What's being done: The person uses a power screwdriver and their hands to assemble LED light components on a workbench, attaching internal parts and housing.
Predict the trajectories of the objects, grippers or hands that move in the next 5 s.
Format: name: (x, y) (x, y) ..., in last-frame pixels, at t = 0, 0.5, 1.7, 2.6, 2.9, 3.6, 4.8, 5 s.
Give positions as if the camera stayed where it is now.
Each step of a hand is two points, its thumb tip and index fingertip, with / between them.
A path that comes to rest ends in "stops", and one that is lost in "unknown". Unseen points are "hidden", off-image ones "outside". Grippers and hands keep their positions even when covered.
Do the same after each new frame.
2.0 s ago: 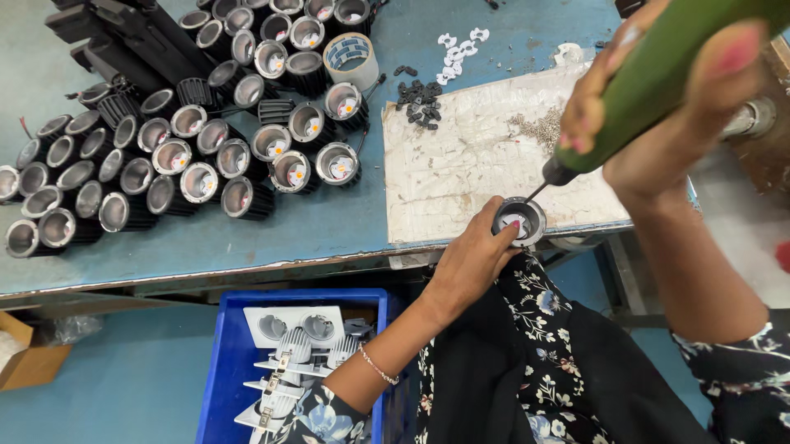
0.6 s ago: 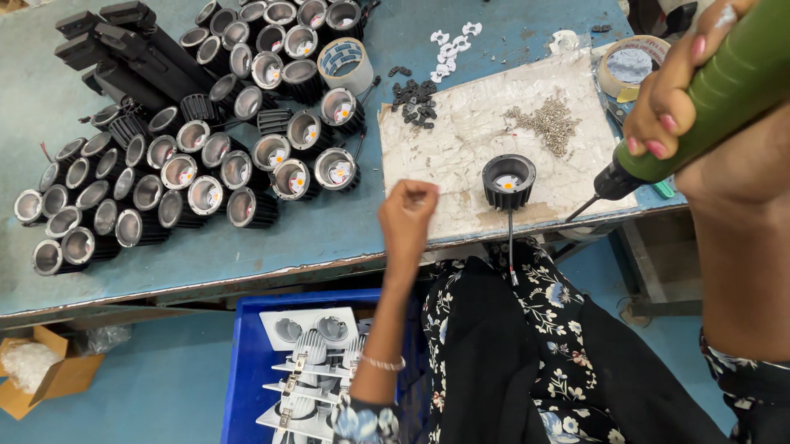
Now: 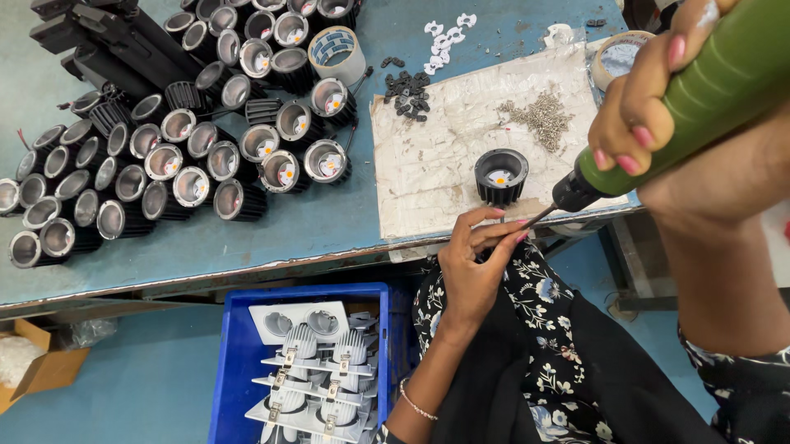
green power screwdriver: (691, 105) (676, 109) (692, 124) (666, 133) (673, 143) (646, 153) (606, 166) (604, 174)
black finned LED housing: (500, 176) (500, 176) (493, 190) (521, 219) stops
left hand: (515, 234)/(499, 214) (514, 230)/(496, 210) (514, 215)/(469, 181) (525, 252)/(518, 214) (521, 253)/(518, 216) (503, 246)/(512, 218) stops
right hand: outside/(676, 102) outside/(669, 103) (760, 48)/(730, 74) (727, 80)/(687, 105) (738, 75)/(702, 107) (723, 133)/(650, 135) (654, 193)/(591, 150) (659, 207)/(591, 157)

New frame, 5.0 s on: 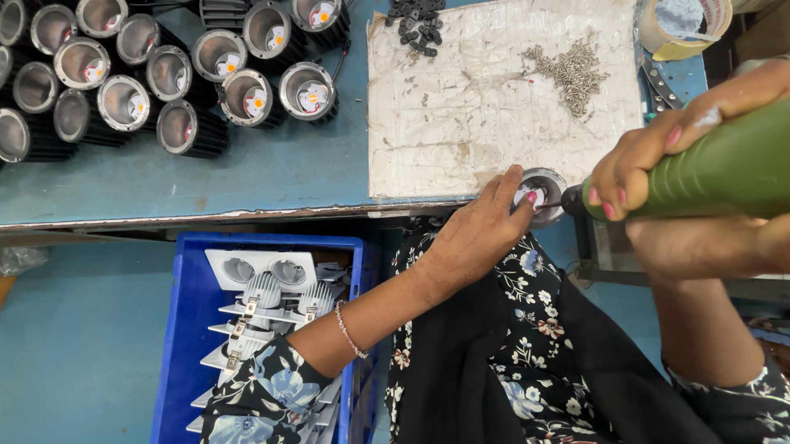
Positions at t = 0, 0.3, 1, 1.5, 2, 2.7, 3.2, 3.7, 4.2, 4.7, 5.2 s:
green power screwdriver: (704, 170) (724, 188) outside outside (764, 107) outside outside hidden hidden hidden outside
black finned LED housing: (538, 197) (538, 195) (535, 190) (534, 190) (533, 189) (533, 190) (531, 207) (554, 224) (559, 229) (546, 228) (534, 212)
left hand: (512, 218)/(523, 195) (519, 226)/(523, 198) (529, 226)/(529, 194) (528, 224)/(528, 192) (528, 224)/(528, 190) (531, 224)/(527, 189) (531, 239)/(526, 190) (548, 266)/(553, 201) (550, 261)/(560, 208) (553, 258)/(531, 195) (502, 209)/(538, 209)
right hand: outside/(672, 142) outside/(684, 141) outside/(727, 80) outside/(676, 80) (718, 143)/(661, 79) (762, 129)/(662, 76) outside (561, 234)/(552, 184) (557, 227)/(546, 188) (585, 217)/(549, 195) (573, 259)/(580, 207)

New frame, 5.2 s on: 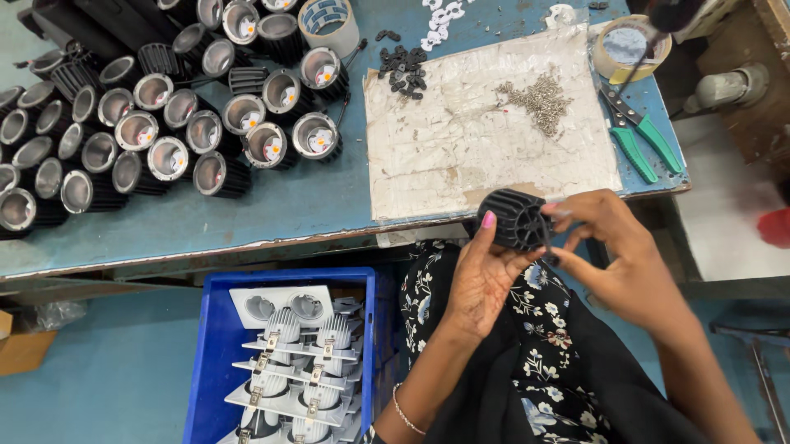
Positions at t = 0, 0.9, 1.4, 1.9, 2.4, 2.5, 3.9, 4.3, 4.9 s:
black finned LED housing: (515, 220) (527, 219) (530, 214) (505, 155) (500, 163) stops
small black plastic clip: hidden hidden hidden hidden hidden hidden (441, 74) (524, 137) (517, 142)
left hand: (486, 219)/(520, 218) (491, 209)/(545, 230) (487, 211)/(540, 223) (489, 179)/(471, 148) (507, 183)/(499, 137) (507, 184)/(500, 139) (516, 188)/(509, 155) (514, 186)/(509, 157) (512, 186)/(512, 149)
right hand: (554, 257)/(552, 211) (555, 231)/(562, 218) (527, 241)/(534, 223) (509, 182)/(519, 160) (505, 182)/(508, 163) (507, 185)/(509, 166) (445, 79)/(451, 78) (529, 143)/(532, 131) (523, 146)/(526, 137)

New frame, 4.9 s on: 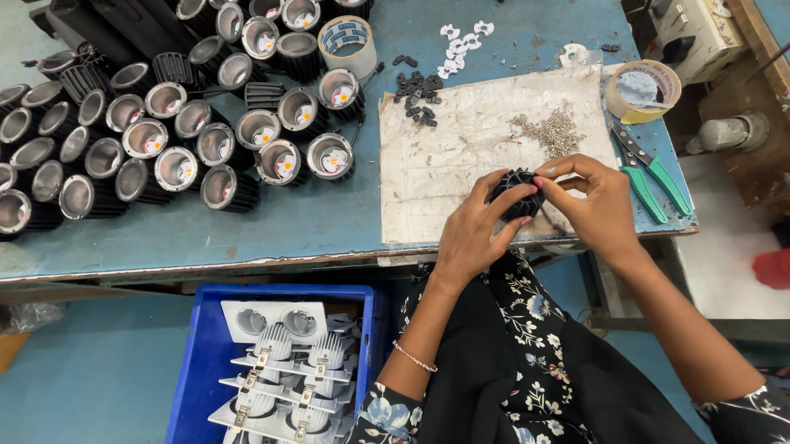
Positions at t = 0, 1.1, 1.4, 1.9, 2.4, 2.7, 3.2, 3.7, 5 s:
left hand: (527, 221)/(530, 186) (513, 194)/(520, 174) (522, 187)/(527, 175) (523, 189)/(527, 178) (522, 188)/(527, 177) (521, 189)/(526, 178) (524, 187)/(529, 177) (523, 188)/(527, 177) (525, 199)/(528, 186)
right hand: (540, 182)/(543, 174) (537, 201)/(537, 192) (539, 203)/(538, 190) (557, 153)/(556, 150) (545, 113)/(556, 110) (596, 90)/(598, 90) (580, 7)/(576, 10) (549, 30)/(551, 32) (549, 205)/(551, 186)

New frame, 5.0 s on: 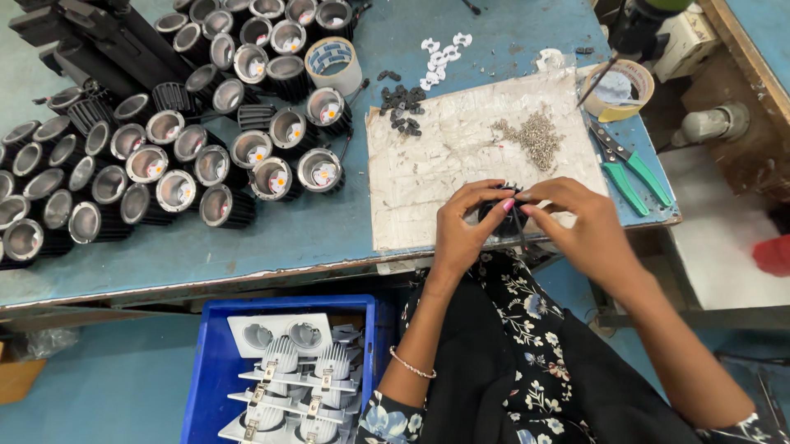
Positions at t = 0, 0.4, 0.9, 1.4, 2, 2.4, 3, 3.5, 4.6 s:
green power screwdriver: (642, 22) (642, 22) hidden hidden (680, 4) (628, 54) (605, 76) (591, 80) (580, 75)
left hand: (507, 207)/(508, 194) (504, 207)/(507, 193) (507, 208)/(509, 200) (507, 208)/(511, 197) (505, 202)/(507, 194) (506, 202)/(507, 194) (506, 202)/(509, 192) (507, 202)/(510, 191) (515, 231)/(508, 195)
right hand: (529, 211)/(529, 193) (522, 210)/(521, 196) (524, 225)/(522, 208) (527, 221)/(520, 205) (632, 41)/(627, 45) outside/(632, 19) (661, 19)/(621, 75) (645, 20)/(604, 62) (574, 16)/(590, 13)

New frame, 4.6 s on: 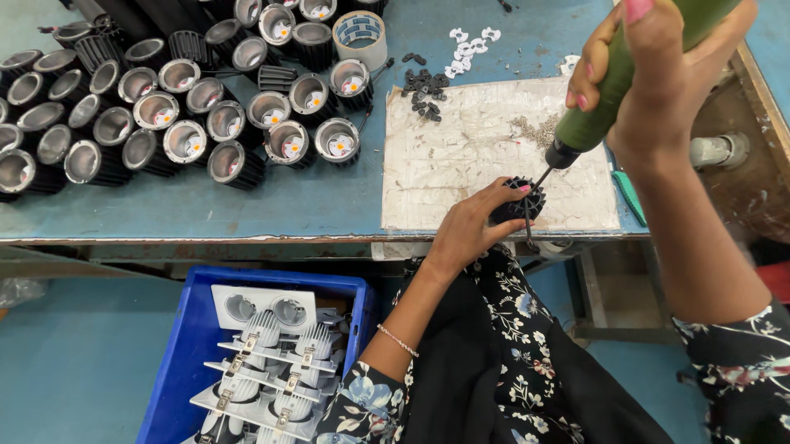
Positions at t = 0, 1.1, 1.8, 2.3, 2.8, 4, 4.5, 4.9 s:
green power screwdriver: (623, 72) (764, 76) (765, 86) (783, 86) (754, 90) (764, 89) (764, 82) (771, 77)
left hand: (525, 226)/(523, 190) (536, 161)/(535, 154) (547, 163)/(543, 154) (534, 119)/(535, 112) (502, 210)/(503, 183) (531, 218)/(517, 184) (511, 230)/(509, 142) (529, 240)/(514, 148)
right hand: (635, 8)/(645, 11) outside/(777, 53) outside/(776, 57) outside/(787, 71) outside/(764, 56) outside/(728, 75) outside/(746, 63) outside/(789, 36)

